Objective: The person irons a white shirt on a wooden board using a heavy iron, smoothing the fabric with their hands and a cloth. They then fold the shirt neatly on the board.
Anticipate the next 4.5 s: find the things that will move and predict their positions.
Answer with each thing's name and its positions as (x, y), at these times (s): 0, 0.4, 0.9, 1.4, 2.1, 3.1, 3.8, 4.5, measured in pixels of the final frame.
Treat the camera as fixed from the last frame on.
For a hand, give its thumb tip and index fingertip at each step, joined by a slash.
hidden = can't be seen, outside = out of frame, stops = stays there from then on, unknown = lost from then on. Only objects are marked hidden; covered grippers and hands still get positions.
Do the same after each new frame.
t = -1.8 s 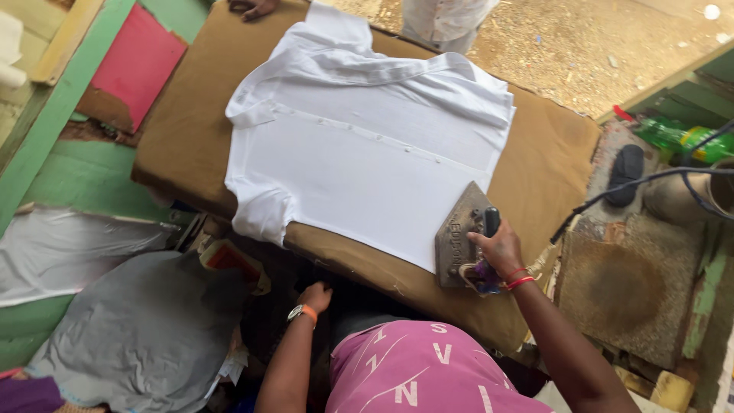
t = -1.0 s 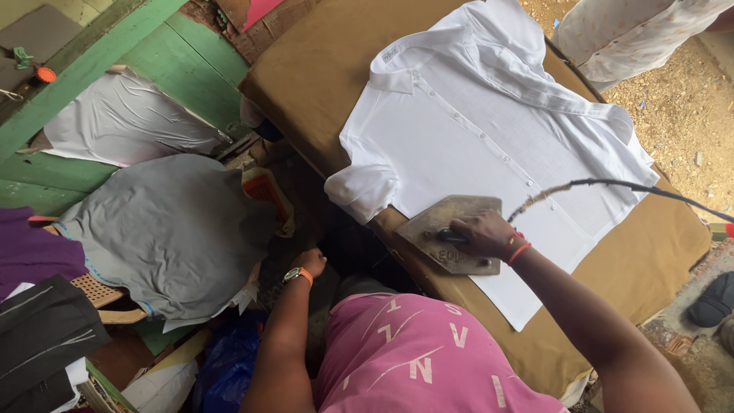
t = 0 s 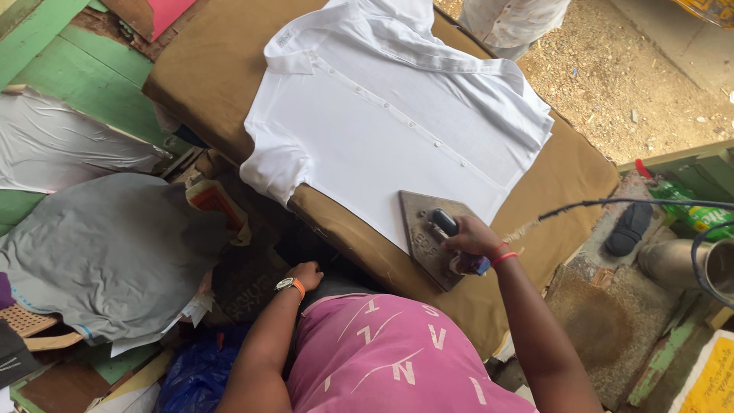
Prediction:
white button-up shirt: (396, 126) (396, 126) (396, 126) (397, 117) (375, 120) (362, 145) (344, 115) (324, 113)
heavy metal iron: (442, 237) (529, 282) (571, 335) (522, 282) stops
left hand: (321, 273)/(317, 271) (328, 273)/(321, 267) (232, 197)/(225, 202) (262, 68)/(252, 86) (236, 71)/(228, 72) (213, 123)/(217, 102) (208, 105)/(198, 104) (234, 105)/(230, 77)
right hand: (443, 243)/(445, 232) (540, 263)/(533, 271) (592, 312)/(593, 319) (470, 231)/(472, 251) (469, 254)/(465, 269) (394, 183)/(397, 184) (273, 37)/(272, 31) (226, 71)/(238, 76)

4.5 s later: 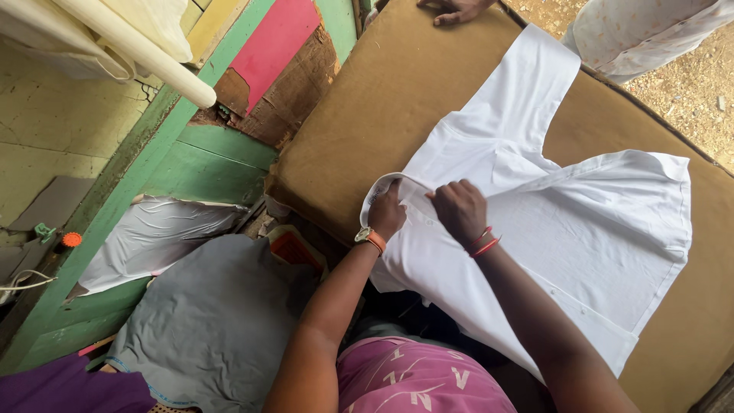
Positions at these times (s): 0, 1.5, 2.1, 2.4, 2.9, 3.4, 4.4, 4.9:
white button-up shirt: (530, 235) (512, 236) (508, 247) (528, 242) (517, 257) (505, 250) (496, 246) (507, 240)
left hand: (404, 206)/(399, 177) (389, 206)/(378, 183) (391, 206)/(382, 174) (400, 210)/(393, 197) (399, 214)/(401, 207) (436, 195)/(442, 189) (535, 141)/(535, 140) (410, 108)/(404, 108)
right hand: (428, 195)/(443, 202) (688, 205)/(689, 205) (597, 167)/(623, 160) (710, 246)/(719, 244) (632, 356)/(641, 356) (655, 329)/(663, 328) (647, 223)/(649, 215) (477, 168)/(510, 143)

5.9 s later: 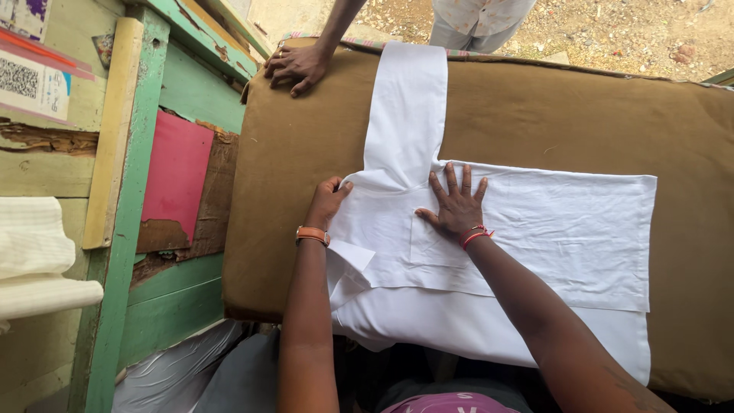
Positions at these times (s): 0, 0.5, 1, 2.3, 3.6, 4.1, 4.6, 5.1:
white button-up shirt: (482, 258) (497, 259) (519, 250) (496, 264) (532, 261) (509, 251) (508, 268) (505, 257)
left hand: (351, 184)/(349, 193) (468, 182)/(466, 169) (508, 201)/(500, 171) (357, 298)/(357, 281) (397, 265)/(390, 249) (369, 268)/(366, 262) (356, 224)/(347, 229) (354, 213)/(347, 218)
right hand: (416, 212)/(433, 174) (434, 204)/(440, 172) (651, 207)/(670, 184) (626, 319)/(637, 310) (674, 309)/(674, 310) (621, 279)/(635, 285) (486, 241)/(484, 221) (434, 253)/(433, 217)

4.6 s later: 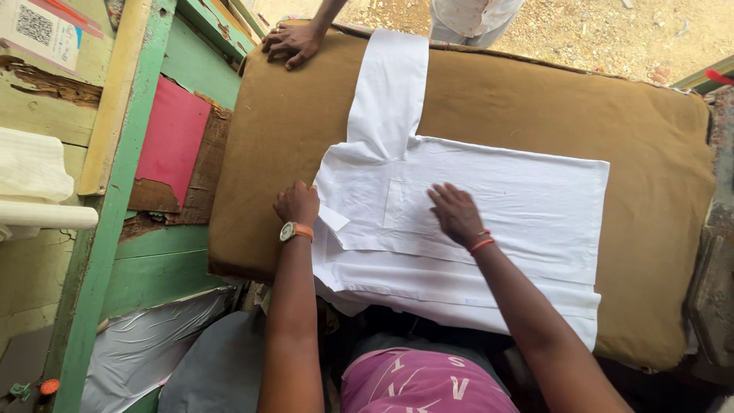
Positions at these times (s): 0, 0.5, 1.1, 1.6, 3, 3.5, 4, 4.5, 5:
dark folded cloth pad: outside outside outside outside hidden (538, 167) (367, 183) (475, 254) (453, 207)
left hand: (317, 190)/(308, 195) (317, 183)/(311, 187) (420, 177)/(412, 158) (464, 232)/(461, 199) (464, 268)/(451, 253) (388, 252)/(376, 245) (416, 254)/(360, 241) (374, 254)/(347, 236) (466, 292)/(462, 249)
right hand: (435, 210)/(435, 193) (386, 220)/(389, 187) (389, 215)/(397, 180) (615, 236)/(625, 224) outside (553, 164)/(545, 147) (384, 200)/(364, 195) (501, 263)/(470, 252) (477, 225)/(455, 209)

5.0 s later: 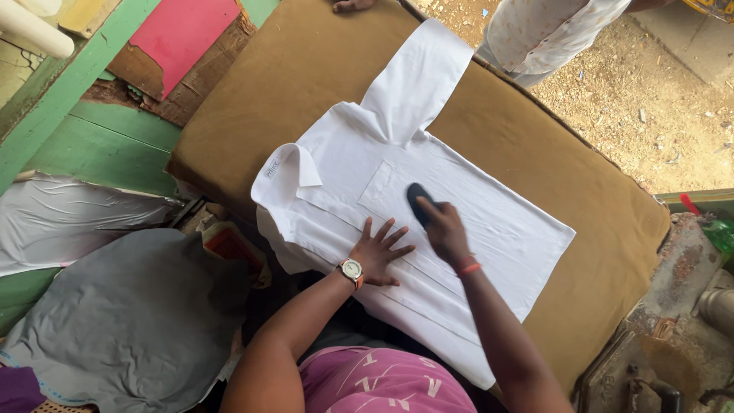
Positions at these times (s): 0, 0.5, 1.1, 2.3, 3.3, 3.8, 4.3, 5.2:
white button-up shirt: (413, 229) (413, 229) (413, 229) (413, 229) (413, 229) (413, 229) (408, 206) (415, 199)
heavy metal iron: (637, 384) (637, 384) (637, 384) (637, 384) (642, 356) (472, 212) (440, 140) (440, 115)
dark folded cloth pad: (421, 204) (454, 157) (496, 237) outside (684, 269) stops
left hand: (398, 286)/(412, 247) (419, 223)/(423, 205) (422, 226)/(429, 193) (474, 226)/(479, 197) (475, 226)/(479, 195) (404, 190)/(399, 159) (424, 120)/(426, 123) (370, 84)/(370, 87)
right hand: (435, 229)/(422, 206) (453, 176)/(453, 152) (498, 243)/(514, 227) (732, 273)/outside (617, 342)/(633, 354) (468, 215)/(489, 214) (420, 177)/(449, 171) (423, 157)/(450, 144)

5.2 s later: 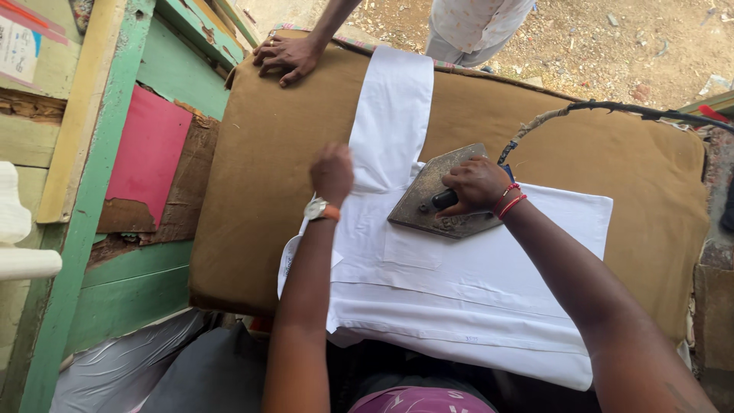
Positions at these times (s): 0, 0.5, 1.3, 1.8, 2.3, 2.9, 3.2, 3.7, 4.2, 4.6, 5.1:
white button-up shirt: (447, 264) (437, 274) (470, 299) (470, 299) (461, 283) (456, 254) (458, 252) (461, 253) (461, 253) (465, 259) (473, 252)
heavy metal iron: (450, 197) (436, 209) (450, 219) (446, 251) (418, 251) (360, 220) (353, 228) (352, 238) (386, 250) (439, 285) (420, 266)
left hand: (350, 157)/(350, 159) (333, 206)/(328, 180) (438, 312)/(422, 286) (419, 309)/(405, 285) (349, 249)/(336, 248) (337, 256)/(329, 232) (338, 259)/(328, 233) (428, 304)/(413, 279) (413, 306)/(401, 282) (344, 266)/(348, 263) (341, 263)/(346, 260)
right hand: (438, 218)/(459, 192) (426, 215)/(450, 196) (427, 211)/(446, 195) (434, 242)/(446, 223) (407, 241)/(423, 223) (361, 212)/(368, 187) (355, 219)/(358, 192) (346, 228)/(344, 200) (381, 228)/(360, 210) (440, 284)/(428, 263) (415, 269)/(417, 250)

